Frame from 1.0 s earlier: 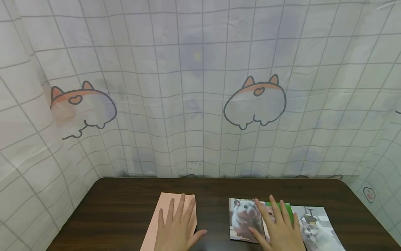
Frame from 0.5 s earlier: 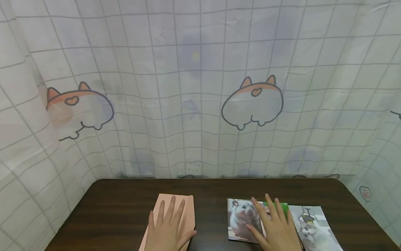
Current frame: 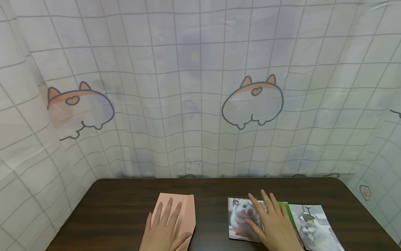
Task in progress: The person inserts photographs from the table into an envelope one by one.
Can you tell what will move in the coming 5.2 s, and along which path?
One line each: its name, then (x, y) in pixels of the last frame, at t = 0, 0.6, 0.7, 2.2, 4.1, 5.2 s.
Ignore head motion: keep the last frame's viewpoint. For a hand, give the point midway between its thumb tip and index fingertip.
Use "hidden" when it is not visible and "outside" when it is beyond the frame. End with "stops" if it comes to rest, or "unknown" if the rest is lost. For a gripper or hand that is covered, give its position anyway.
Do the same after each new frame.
pink envelope: (170, 224) (170, 224) (170, 224) (171, 224) (176, 223) (181, 219)
left hand: (186, 213) (178, 218) (178, 219) (160, 222) (160, 233) (166, 228)
right hand: (244, 203) (247, 198) (248, 197) (249, 190) (250, 197) (253, 193)

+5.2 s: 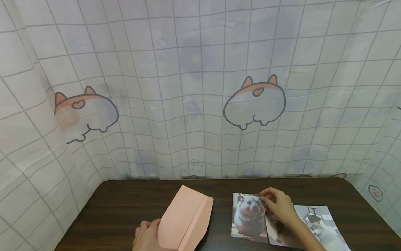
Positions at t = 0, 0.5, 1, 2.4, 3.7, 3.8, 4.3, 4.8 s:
pink envelope: (185, 220) (183, 219) (183, 217) (187, 209) (198, 207) (198, 207) (201, 206) (202, 205)
hamster photo: (249, 218) (247, 216) (247, 216) (240, 212) (228, 213) stops
left hand: (171, 229) (171, 227) (170, 225) (174, 215) (184, 212) (185, 212) (188, 212) (190, 212)
right hand: (257, 194) (257, 194) (257, 193) (252, 188) (243, 190) stops

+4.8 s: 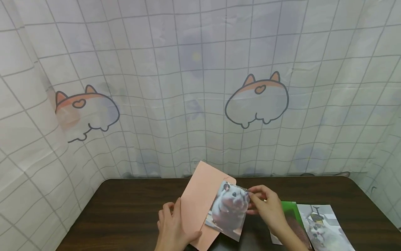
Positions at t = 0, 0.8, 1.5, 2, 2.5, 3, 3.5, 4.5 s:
pink envelope: (204, 204) (205, 204) (208, 203) (211, 200) (210, 197) (213, 198) stops
hamster photo: (228, 210) (229, 209) (232, 210) (233, 207) (233, 203) (233, 205) (232, 206) (229, 207)
left hand: (191, 211) (193, 211) (196, 210) (198, 205) (199, 202) (201, 204) stops
right hand: (245, 190) (245, 187) (248, 187) (251, 185) (251, 181) (251, 183) (248, 185) (244, 188)

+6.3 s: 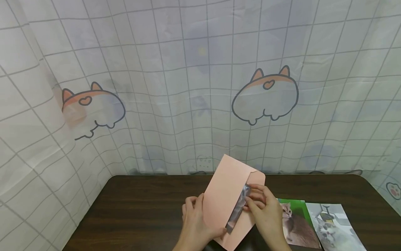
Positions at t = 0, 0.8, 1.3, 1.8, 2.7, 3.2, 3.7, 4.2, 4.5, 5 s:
pink envelope: (228, 201) (232, 202) (232, 203) (231, 203) (230, 206) (226, 204) (220, 202) (214, 201) stops
hamster photo: (237, 208) (239, 209) (240, 209) (239, 209) (237, 212) (231, 211) (224, 208) (218, 204) stops
left hand: (215, 208) (218, 209) (219, 209) (217, 209) (214, 210) (209, 210) (203, 209) (198, 206) stops
right hand: (244, 189) (245, 188) (247, 188) (246, 188) (252, 184) (258, 181) (265, 180) (269, 179) (275, 178) (281, 179)

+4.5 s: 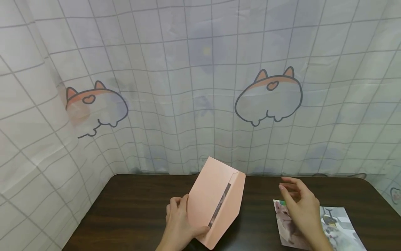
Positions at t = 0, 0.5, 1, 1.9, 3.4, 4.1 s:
right hand: (277, 180) (283, 181) (290, 184) (295, 189) (300, 201) (299, 202)

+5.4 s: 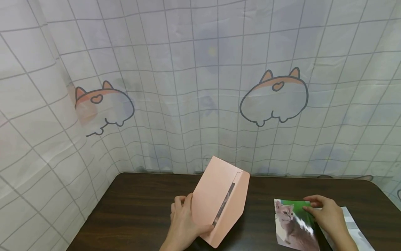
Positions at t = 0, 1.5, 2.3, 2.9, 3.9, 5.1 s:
pink envelope: (219, 201) (213, 198) (212, 196) (211, 197) (216, 198) (223, 200)
hamster photo: (224, 204) (219, 200) (217, 199) (216, 200) (221, 202) (230, 204)
cat photo with green background: (296, 226) (287, 220) (281, 216) (276, 213) (270, 211) (260, 216)
right hand: (300, 199) (297, 193) (292, 191) (288, 190) (285, 190) (276, 192)

